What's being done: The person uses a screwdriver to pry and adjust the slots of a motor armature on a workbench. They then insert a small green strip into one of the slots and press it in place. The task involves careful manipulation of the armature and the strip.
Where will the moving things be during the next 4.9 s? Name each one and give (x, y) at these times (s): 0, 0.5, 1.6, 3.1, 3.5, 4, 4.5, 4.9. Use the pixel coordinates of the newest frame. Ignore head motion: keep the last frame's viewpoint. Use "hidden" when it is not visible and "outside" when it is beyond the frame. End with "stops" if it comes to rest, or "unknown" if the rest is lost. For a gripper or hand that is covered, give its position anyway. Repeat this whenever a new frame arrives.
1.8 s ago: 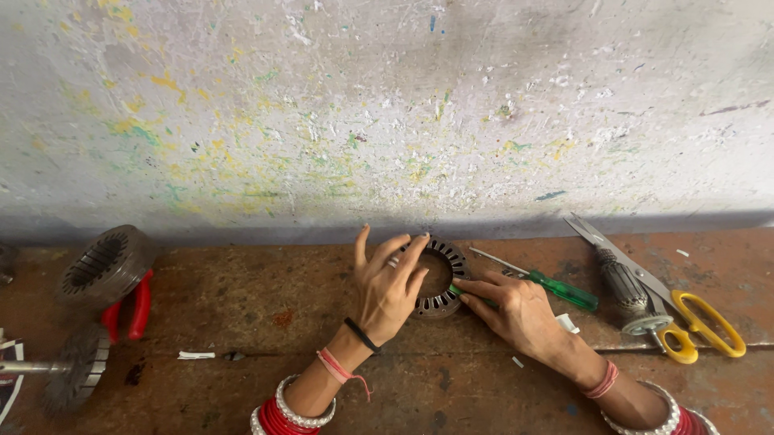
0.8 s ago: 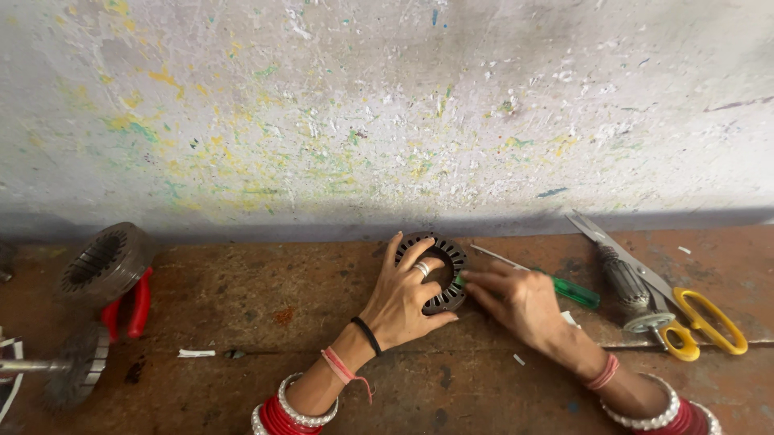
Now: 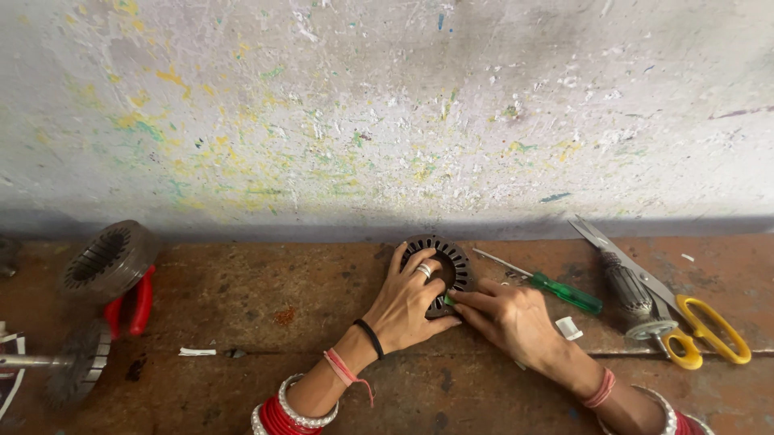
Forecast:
small green strip: (449, 298) (451, 298) (459, 292) (454, 300) (449, 302) (459, 286) (447, 306) (447, 306)

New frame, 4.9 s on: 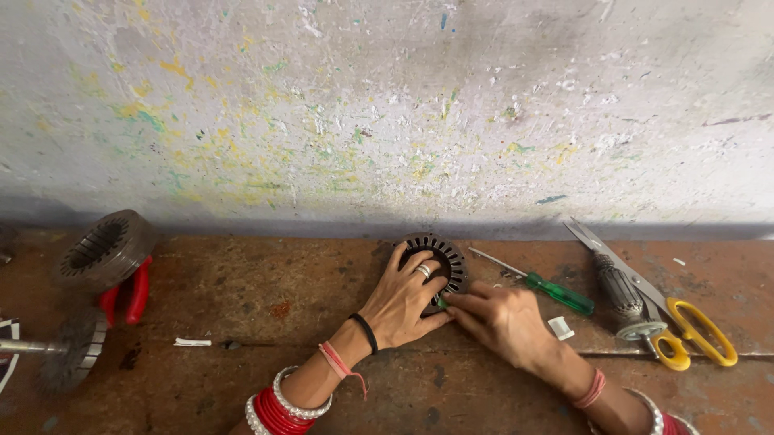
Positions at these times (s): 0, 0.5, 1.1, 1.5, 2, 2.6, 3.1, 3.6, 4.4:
small green strip: (441, 302) (457, 282) (443, 300) (448, 294) (453, 289) (440, 305) (459, 279) (439, 305) (440, 306)

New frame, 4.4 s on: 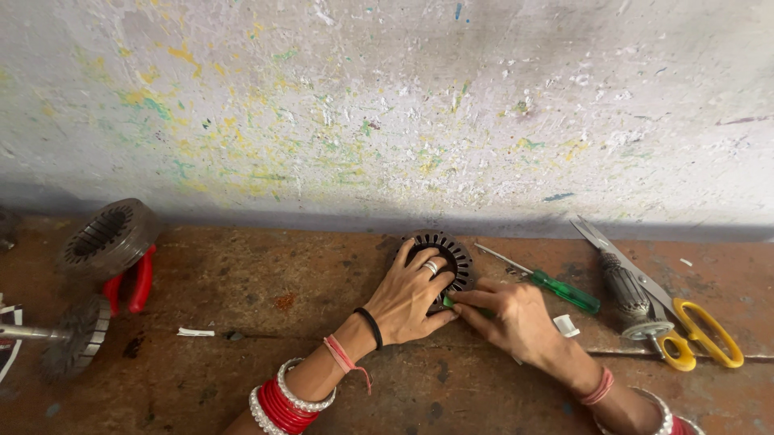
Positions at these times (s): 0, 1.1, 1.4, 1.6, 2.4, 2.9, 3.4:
small green strip: (447, 301) (449, 300) (449, 296) (453, 290) (445, 301) (459, 285) (448, 298)

